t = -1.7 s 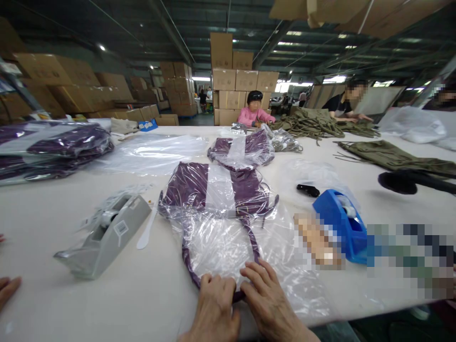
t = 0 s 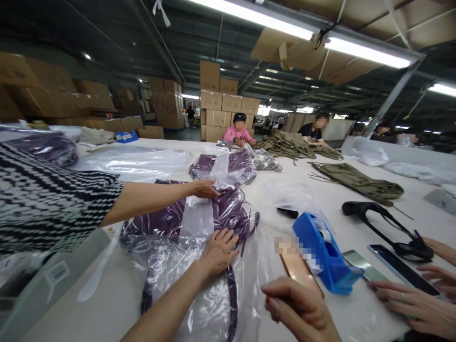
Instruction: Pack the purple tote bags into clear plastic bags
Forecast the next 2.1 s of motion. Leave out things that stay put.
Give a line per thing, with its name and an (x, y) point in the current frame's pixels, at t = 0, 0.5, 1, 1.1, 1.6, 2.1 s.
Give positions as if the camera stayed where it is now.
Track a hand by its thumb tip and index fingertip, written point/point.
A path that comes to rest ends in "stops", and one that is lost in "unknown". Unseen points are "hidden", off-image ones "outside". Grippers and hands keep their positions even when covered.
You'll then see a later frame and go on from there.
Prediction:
clear plastic bag with purple tote inside: (194, 249) (191, 243) (190, 246) (193, 245) (195, 241) (196, 240)
left hand: (236, 251)/(239, 239) (197, 269)/(209, 249) (200, 251)/(201, 263) (196, 251)/(198, 261) (187, 246)/(184, 259) (183, 243)/(182, 250)

